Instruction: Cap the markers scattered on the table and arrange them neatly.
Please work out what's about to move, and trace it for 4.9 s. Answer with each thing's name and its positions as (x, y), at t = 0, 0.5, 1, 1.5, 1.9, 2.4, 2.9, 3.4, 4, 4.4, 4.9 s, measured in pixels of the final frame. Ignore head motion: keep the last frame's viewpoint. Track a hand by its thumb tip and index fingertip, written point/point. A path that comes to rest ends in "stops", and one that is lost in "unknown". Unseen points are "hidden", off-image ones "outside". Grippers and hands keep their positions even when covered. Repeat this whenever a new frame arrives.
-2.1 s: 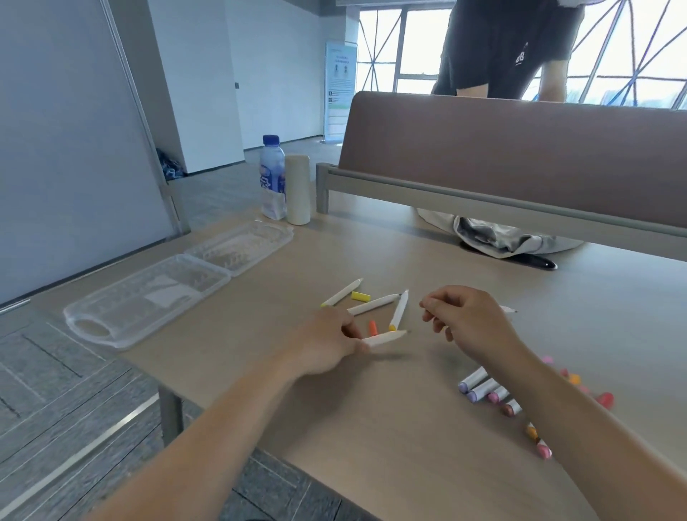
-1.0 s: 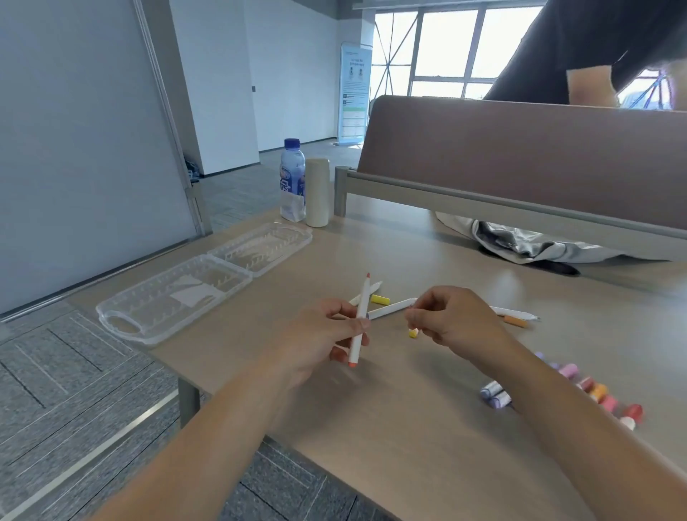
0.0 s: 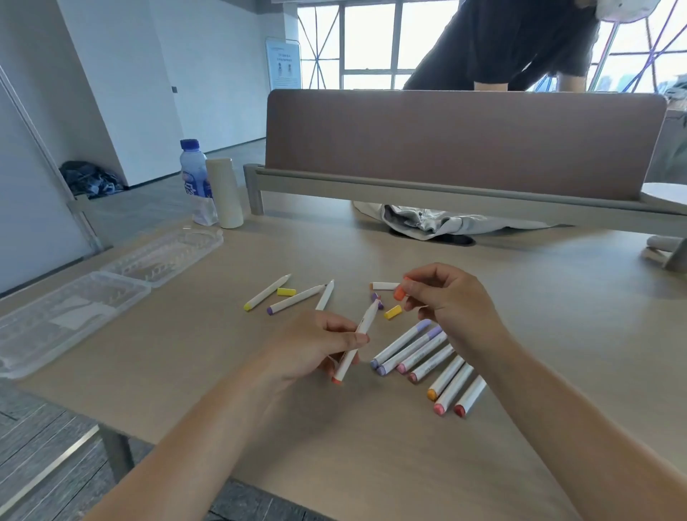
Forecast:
white marker with red-orange end: (356, 342) (358, 346) (359, 343) (381, 320) (395, 331) (397, 338) stops
red-orange cap: (399, 292) (386, 300) (389, 309) (411, 297) (422, 313) stops
white marker with orange end: (384, 286) (384, 286) (384, 286) (384, 286) (384, 286) (384, 286) (415, 277) (378, 247) (365, 277) (375, 298) (376, 305)
orange cap: (411, 292) (411, 292) (411, 292) (411, 292) (411, 292) (411, 292) (411, 292) (407, 292) (412, 266) (415, 265) (413, 275)
left hand: (366, 337)/(368, 343) (369, 342)/(370, 347) (363, 328)/(375, 344) (365, 311)/(375, 325) (359, 308)/(372, 318) (397, 270)/(405, 274) (395, 281)/(397, 280) (374, 265)/(377, 267) (370, 280)/(376, 287) (384, 297)/(382, 307) (386, 302)/(386, 308)
right hand: (406, 285)/(403, 282) (390, 292)/(390, 289) (395, 299)/(393, 302) (418, 288)/(415, 291) (424, 294)/(422, 299) (453, 271)/(447, 278) (436, 264)/(433, 274) (409, 289)/(410, 286) (421, 269)/(406, 269) (427, 263)/(419, 266) (424, 266)/(417, 268)

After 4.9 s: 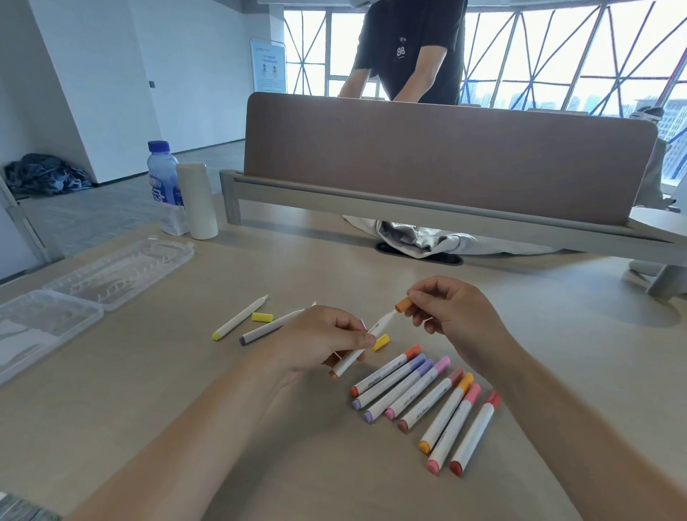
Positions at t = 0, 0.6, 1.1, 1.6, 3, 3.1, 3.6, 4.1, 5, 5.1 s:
white marker with orange end: (364, 344) (358, 346) (358, 345) (360, 342) (373, 364) stops
orange cap: (404, 305) (390, 317) (390, 317) (391, 317) hidden hidden hidden (400, 346) stops
white marker with golden yellow end: (309, 311) (309, 311) (309, 311) (309, 311) (309, 311) (309, 311) (310, 327) (328, 315) (329, 318) (336, 330)
golden yellow cap: (380, 343) (380, 343) (380, 343) (380, 343) (380, 343) (380, 343) (380, 343) (380, 343) (385, 294) (383, 295)
left hand: (374, 336)/(373, 342) (373, 343)/(363, 345) (371, 336)/(371, 343) (358, 339)/(368, 338) (268, 305)/(282, 312) (260, 305)/(272, 314) (310, 329)/(293, 334) (325, 322)/(327, 328) (328, 326)/(328, 324) (334, 337)/(334, 335)
right hand: (415, 296)/(408, 298) (402, 310)/(393, 310) (402, 308)/(395, 308) (403, 308)/(396, 310) (364, 309)/(363, 327) (353, 303)/(353, 321) (355, 295)/(351, 312) (382, 330)/(376, 327) (386, 301)/(375, 288) (387, 300)/(373, 288)

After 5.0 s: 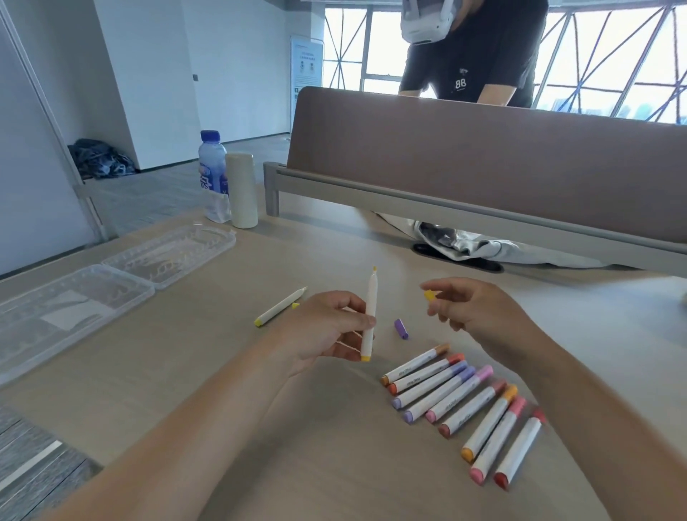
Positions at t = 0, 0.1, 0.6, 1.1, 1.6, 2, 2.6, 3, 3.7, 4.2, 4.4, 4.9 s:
white marker with golden yellow end: (369, 315) (375, 328) (385, 343) (387, 338) (386, 337) (401, 340) (393, 356) stops
golden yellow cap: (430, 295) (429, 295) (424, 299) (420, 307) (416, 308) (430, 318) (426, 340) stops
white marker with purple end: (298, 325) (298, 325) (298, 325) (298, 325) (298, 325) (298, 325) (298, 325) (298, 325) (317, 311) (341, 307) (339, 306) (360, 322)
purple cap: (400, 329) (400, 329) (400, 329) (400, 329) (400, 329) (400, 329) (400, 329) (400, 329) (400, 329) (401, 333) (393, 329) (407, 302)
left hand: (372, 322)/(372, 320) (377, 333)/(378, 331) (384, 348)/(387, 348) (386, 337)/(392, 344) (389, 335)/(389, 337) (376, 318)/(382, 326) (362, 312)/(372, 321) (291, 293)/(302, 303) (309, 320)/(309, 319) (332, 318)/(322, 337) (333, 322)/(335, 329) (359, 338)/(360, 336)
right hand: (431, 302)/(421, 288) (433, 302)/(420, 288) (435, 287)/(431, 290) (429, 294)/(424, 296) (422, 297)/(418, 302) (436, 307)/(435, 312) (431, 309)/(428, 317) (385, 299)/(382, 318) (381, 277)/(374, 295) (394, 328)/(406, 331) (394, 331)/(406, 336) (418, 304)/(408, 302)

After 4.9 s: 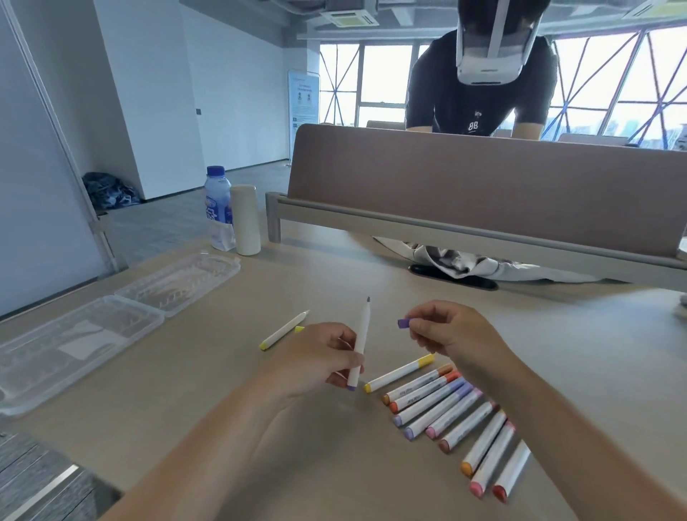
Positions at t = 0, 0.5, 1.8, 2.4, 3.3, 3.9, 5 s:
white marker with purple end: (360, 343) (364, 352) (386, 359) (373, 356) stops
purple cap: (404, 322) (398, 310) (411, 334) (404, 343) stops
white marker with lemon yellow end: (283, 330) (283, 330) (283, 330) (283, 330) (282, 318) (277, 314) (365, 352)
lemon yellow cap: (298, 329) (298, 329) (298, 329) (298, 329) (298, 329) (324, 319) (400, 321)
left hand: (359, 358)/(360, 356) (359, 366)/(364, 362) (343, 337)/(357, 338) (333, 341)/(347, 344) (274, 326)/(273, 328) (288, 326)/(290, 321) (361, 361)/(366, 360)
right hand: (413, 323)/(404, 322) (411, 306)/(401, 306) (420, 326)/(407, 335) (403, 326)/(401, 342) (316, 317)/(316, 323) (329, 317)/(332, 323) (408, 310)/(401, 313)

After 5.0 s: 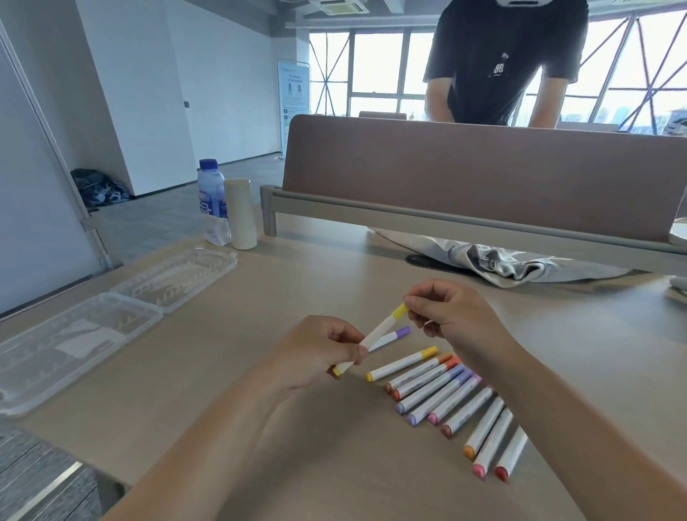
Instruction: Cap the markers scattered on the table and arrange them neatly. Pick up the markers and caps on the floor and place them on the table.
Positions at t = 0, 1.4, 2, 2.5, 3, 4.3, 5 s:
white marker with lemon yellow end: (367, 342) (389, 349) (386, 360) (386, 360) (386, 360) hidden hidden
lemon yellow cap: (400, 310) (418, 332) (427, 346) (427, 346) hidden hidden hidden
left hand: (363, 351)/(368, 350) (354, 321)/(368, 328) (371, 321)/(387, 330) (363, 319)/(379, 325) (314, 432)/(339, 442) outside outside
right hand: (408, 300)/(401, 302) (424, 318)/(420, 324) (435, 306)/(434, 316) (419, 301)/(414, 313) (396, 392)/(393, 409) outside outside

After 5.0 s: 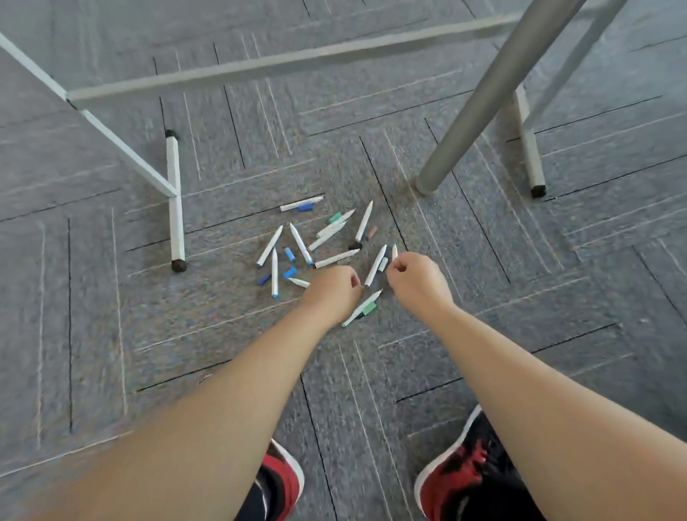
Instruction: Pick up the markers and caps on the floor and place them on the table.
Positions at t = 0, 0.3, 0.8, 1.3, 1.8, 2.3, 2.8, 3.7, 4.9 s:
white marker with green end: (362, 307) (362, 307) (368, 282) (374, 258) (354, 247) (275, 263) (281, 273) (304, 242) (337, 232)
white marker with light gray end: (376, 265) (376, 265) (376, 265) (376, 265) (351, 235) (275, 250) (273, 262) (301, 239) (336, 227)
white marker with teal end: (394, 254) (394, 254) (394, 254) (393, 260) (390, 247) (336, 255) (323, 249) (387, 228) (387, 218)
white marker with black end: (336, 258) (336, 258) (336, 258) (336, 258) (336, 258) (336, 258) (315, 243) (376, 214) (378, 204)
left hand: (358, 286)/(357, 296) (360, 297)/(360, 299) (363, 285)/(361, 285) (362, 267)/(364, 266) (362, 246)/(362, 253) (295, 246)/(297, 255) (287, 269)/(291, 282) (311, 230)/(314, 235) (326, 230)/(326, 236)
right hand: (398, 272)/(399, 285) (392, 275)/(389, 284) (397, 262)/(397, 267) (403, 265)/(401, 269) (386, 239)/(389, 245) (338, 251)/(334, 249) (329, 239)/(325, 238) (362, 209)/(359, 230) (366, 216)/(363, 223)

